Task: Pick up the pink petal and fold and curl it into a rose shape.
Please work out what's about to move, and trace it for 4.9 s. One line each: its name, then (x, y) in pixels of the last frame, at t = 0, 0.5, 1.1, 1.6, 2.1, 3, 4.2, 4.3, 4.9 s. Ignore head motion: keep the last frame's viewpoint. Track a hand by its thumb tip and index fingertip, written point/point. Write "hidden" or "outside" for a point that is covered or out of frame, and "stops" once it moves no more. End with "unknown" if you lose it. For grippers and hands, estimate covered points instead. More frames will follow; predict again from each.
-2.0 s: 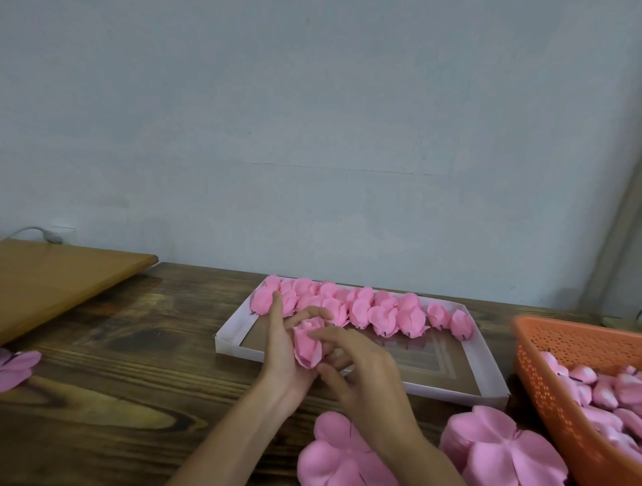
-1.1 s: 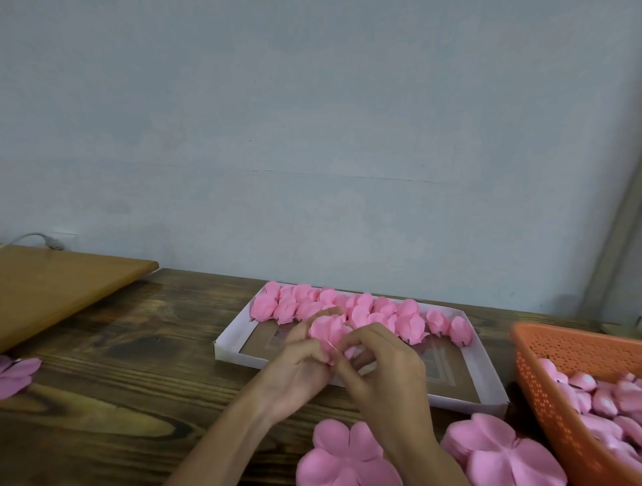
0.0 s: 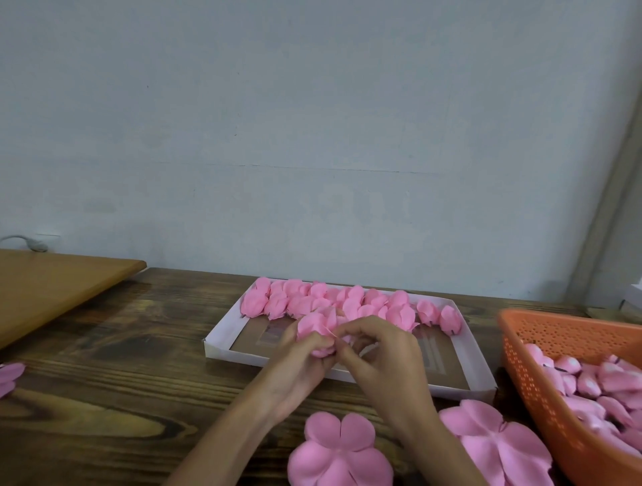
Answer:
pink foam rose: (318, 332) (315, 331) (316, 336) (327, 343) (327, 353) (325, 364) (330, 351) stops
left hand: (338, 340)/(338, 336) (333, 329)/(346, 316) (344, 377)/(347, 309) (362, 370)/(352, 327) (359, 369)/(355, 330) (347, 408)/(360, 329) (335, 378)/(353, 342) (336, 376)/(360, 340) (340, 358)/(355, 344)
right hand: (336, 344)/(333, 336) (339, 342)/(338, 326) (333, 353)/(336, 329) (335, 358)/(331, 345) (339, 360)/(322, 336) (334, 375)/(325, 370) (320, 361)/(329, 363) (324, 359)/(332, 362) (335, 363)/(335, 356)

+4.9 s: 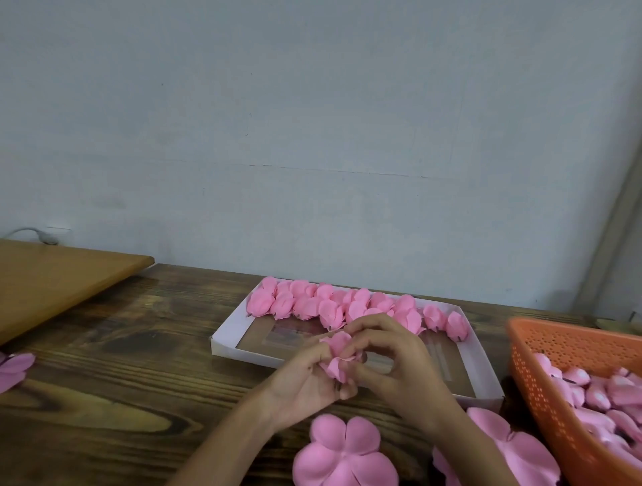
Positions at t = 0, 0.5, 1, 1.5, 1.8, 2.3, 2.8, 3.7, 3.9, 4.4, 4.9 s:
pink foam rose: (339, 356) (341, 354) (335, 356) (332, 357) (311, 339) (313, 336) (324, 336) (319, 335) (319, 333) (319, 340) (321, 340)
left hand: (347, 361)/(362, 347) (365, 388)/(371, 338) (372, 383)/(368, 350) (374, 382)/(368, 354) (356, 353)/(329, 349) (356, 336)/(344, 337) (363, 342)/(358, 333) (349, 317)/(347, 315) (361, 336)/(354, 319) (361, 366)/(349, 332) (361, 375)/(349, 335)
right hand: (342, 365)/(343, 359) (342, 362)/(343, 323) (342, 360)/(335, 344) (345, 358)/(335, 348) (346, 340)/(351, 320) (321, 358)/(322, 337) (331, 334)/(320, 335) (342, 341)/(349, 330) (341, 345)/(349, 336) (350, 342)/(350, 338) (369, 339)/(355, 322)

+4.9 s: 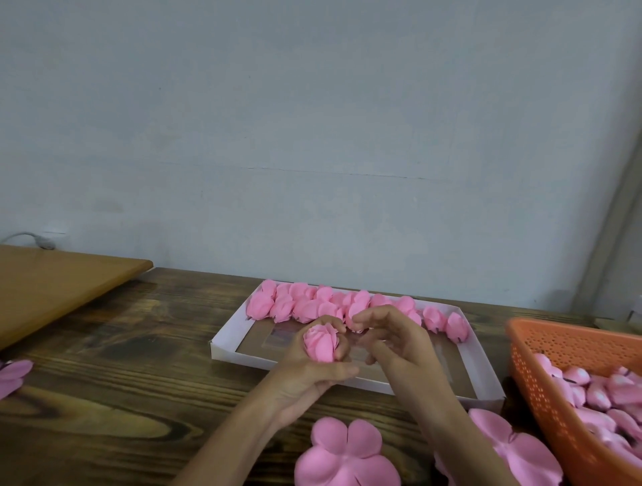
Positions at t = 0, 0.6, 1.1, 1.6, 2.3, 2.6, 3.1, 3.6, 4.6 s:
pink foam rose: (321, 343) (320, 340) (327, 346) (328, 344) (330, 342) (328, 342) (323, 345) (330, 347) (333, 359)
left hand: (362, 378)/(349, 337) (361, 368)/(350, 328) (366, 382)/(355, 339) (370, 372)/(355, 341) (364, 360)/(358, 344) (362, 366)/(357, 346) (357, 379)/(356, 347) (362, 374)/(360, 351) (345, 371)/(355, 370)
right hand: (370, 342)/(355, 325) (338, 346)/(348, 356) (349, 359)/(345, 365) (352, 350)/(350, 363) (349, 345)/(352, 361) (347, 348)/(348, 363) (347, 356)/(330, 357) (352, 351)/(340, 331) (356, 372)/(348, 365)

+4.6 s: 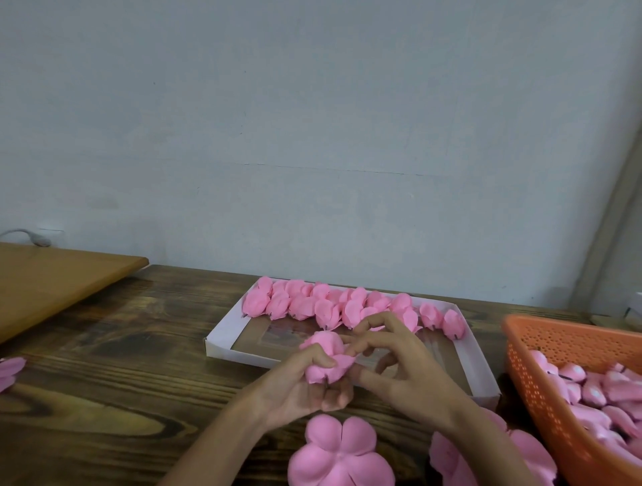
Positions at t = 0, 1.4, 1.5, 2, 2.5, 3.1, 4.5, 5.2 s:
pink foam rose: (327, 357) (321, 356) (320, 355) (317, 355) (313, 353) (313, 355) (333, 348) (325, 358)
left hand: (339, 369)/(350, 367) (334, 350)/(368, 350) (331, 347)/(367, 350) (336, 343)/(350, 340) (327, 339)/(337, 336) (344, 381)/(357, 343) (353, 361)/(371, 351) (349, 338)/(362, 370)
right hand: (350, 370)/(342, 363) (354, 367)/(338, 362) (345, 366)/(329, 353) (335, 348)/(325, 335) (329, 363)/(331, 360) (326, 358)/(328, 323) (350, 326)/(347, 363) (335, 362)/(336, 343)

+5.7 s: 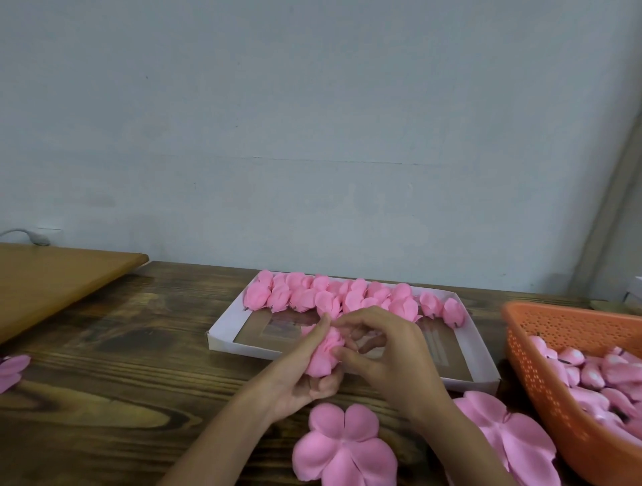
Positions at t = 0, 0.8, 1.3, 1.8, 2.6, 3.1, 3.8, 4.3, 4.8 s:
pink foam rose: (324, 350) (321, 353) (320, 351) (322, 348) (339, 352) (330, 337) (317, 335) (311, 330) (319, 336)
left hand: (337, 314)/(358, 344) (338, 313)/(352, 353) (335, 311)/(358, 333) (334, 307)/(355, 323) (373, 382)/(370, 353) (368, 356)/(355, 327) (352, 339)/(342, 339) (345, 316)/(354, 313) (359, 332)/(369, 327)
right hand: (333, 352)/(332, 326) (339, 365)/(332, 362) (337, 378)/(335, 372) (321, 364)/(317, 359) (338, 361)/(340, 346) (336, 351)/(338, 335) (327, 341)/(319, 324) (317, 349)/(323, 315) (324, 331)/(315, 332)

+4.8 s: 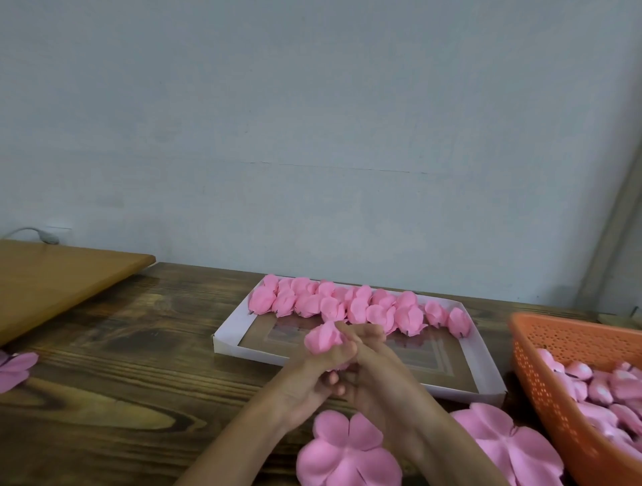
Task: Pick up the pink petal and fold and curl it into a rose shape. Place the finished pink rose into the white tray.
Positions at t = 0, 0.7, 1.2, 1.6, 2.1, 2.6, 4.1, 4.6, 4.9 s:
pink foam rose: (325, 342) (315, 335) (329, 349) (318, 340) (318, 340) (337, 344) (432, 339) (443, 335) (445, 338)
left hand: (366, 339)/(375, 335) (351, 327)/(340, 339) (340, 349)/(343, 324) (330, 337)/(332, 325) (335, 342)/(337, 344) (374, 353)/(326, 282) (352, 412)/(345, 379) (342, 440)/(348, 414) (341, 434)/(344, 409)
right hand: (330, 337)/(321, 338) (358, 338)/(350, 336) (327, 350)/(322, 339) (327, 363)/(319, 340) (320, 371)/(311, 350) (334, 351)/(329, 334) (434, 341)/(436, 331) (440, 339)/(438, 325) (438, 336)/(433, 330)

